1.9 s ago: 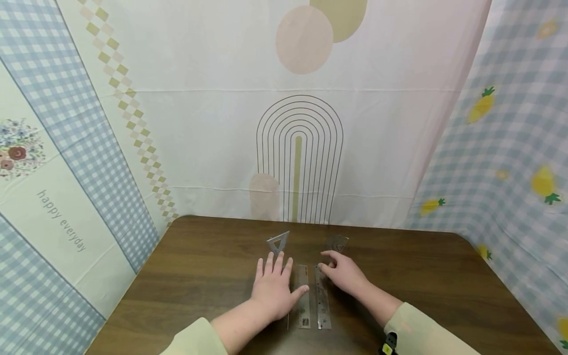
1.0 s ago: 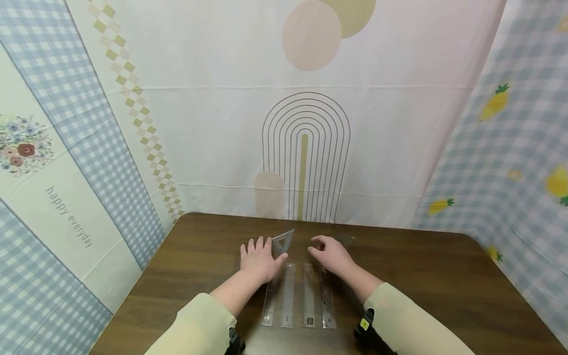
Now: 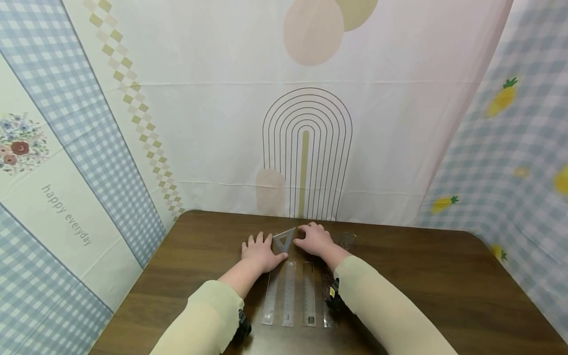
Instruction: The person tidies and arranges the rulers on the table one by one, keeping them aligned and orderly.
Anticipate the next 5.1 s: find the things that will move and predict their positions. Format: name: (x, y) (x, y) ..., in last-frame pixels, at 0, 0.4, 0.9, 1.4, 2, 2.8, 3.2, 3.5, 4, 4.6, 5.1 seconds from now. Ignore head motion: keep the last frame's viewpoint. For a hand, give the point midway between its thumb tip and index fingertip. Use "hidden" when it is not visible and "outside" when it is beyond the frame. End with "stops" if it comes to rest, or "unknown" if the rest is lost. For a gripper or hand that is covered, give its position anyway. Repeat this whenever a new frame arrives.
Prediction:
clear triangular set square: (285, 239) (285, 239) (283, 241) (282, 240) (283, 238) (284, 237) (284, 237) (284, 237) (285, 237) (292, 235) (302, 236)
right hand: (298, 233) (295, 231) (292, 234) (292, 233) (293, 230) (293, 224) (294, 224) (294, 223) (297, 223) (304, 222) (317, 223)

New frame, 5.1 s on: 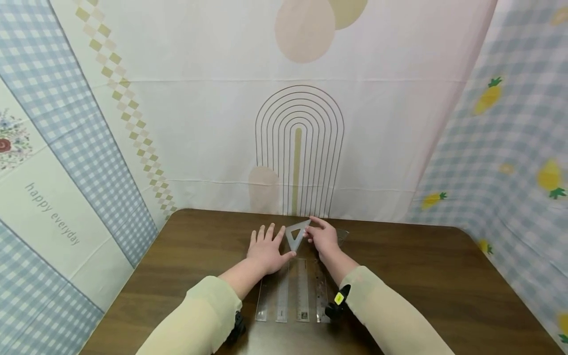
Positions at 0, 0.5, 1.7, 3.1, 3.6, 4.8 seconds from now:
clear triangular set square: (296, 234) (310, 240) (344, 279) (349, 294) stops
right hand: (310, 221) (324, 229) (363, 270) (366, 286) (364, 284) (353, 291)

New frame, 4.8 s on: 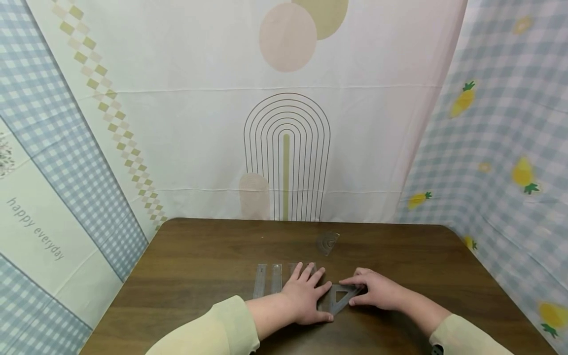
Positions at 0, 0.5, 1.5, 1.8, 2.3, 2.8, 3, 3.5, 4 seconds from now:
clear triangular set square: (341, 295) (341, 295) (348, 303) (349, 307) (349, 309) (350, 310) stops
right hand: (345, 291) (345, 292) (354, 303) (356, 309) (359, 312) stops

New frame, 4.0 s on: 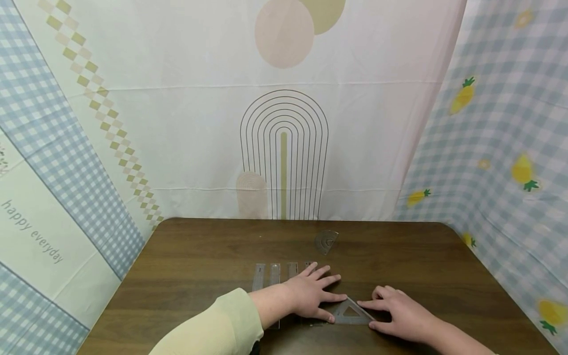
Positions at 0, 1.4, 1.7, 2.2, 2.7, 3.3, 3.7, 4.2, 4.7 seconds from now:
right hand: (362, 312) (362, 312) (362, 311) (363, 305) (360, 287) (348, 260) (342, 249) (336, 236) (334, 237)

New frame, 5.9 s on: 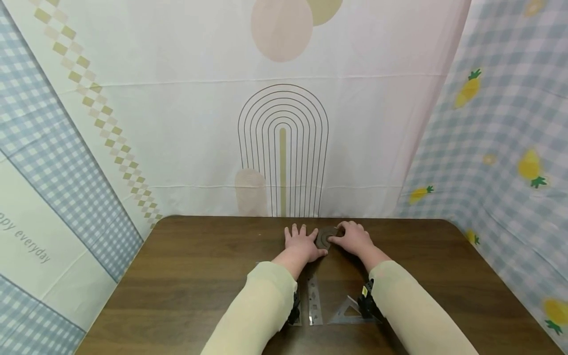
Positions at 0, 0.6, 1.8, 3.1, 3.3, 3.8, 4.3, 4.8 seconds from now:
clear semicircular protractor: (326, 238) (326, 236) (327, 236) (339, 247) (341, 250) (350, 258) (359, 267) (374, 283)
right hand: (336, 233) (336, 228) (334, 225) (348, 235) (351, 238) (360, 245) (370, 254) (385, 269)

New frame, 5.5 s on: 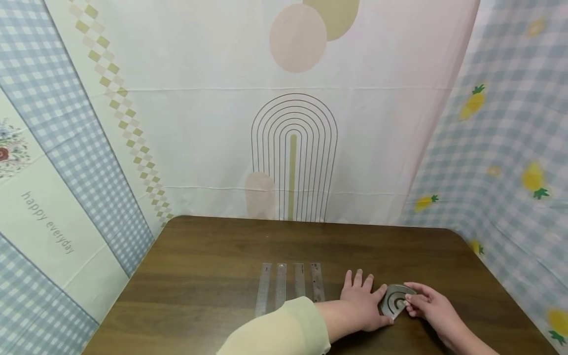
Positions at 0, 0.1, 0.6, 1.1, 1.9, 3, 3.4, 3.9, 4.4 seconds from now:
clear semicircular protractor: (396, 300) (396, 300) (398, 302) (397, 303) (398, 304) (402, 310) stops
right hand: (407, 289) (408, 290) (408, 292) (401, 296) (401, 300) (405, 308) (411, 311) stops

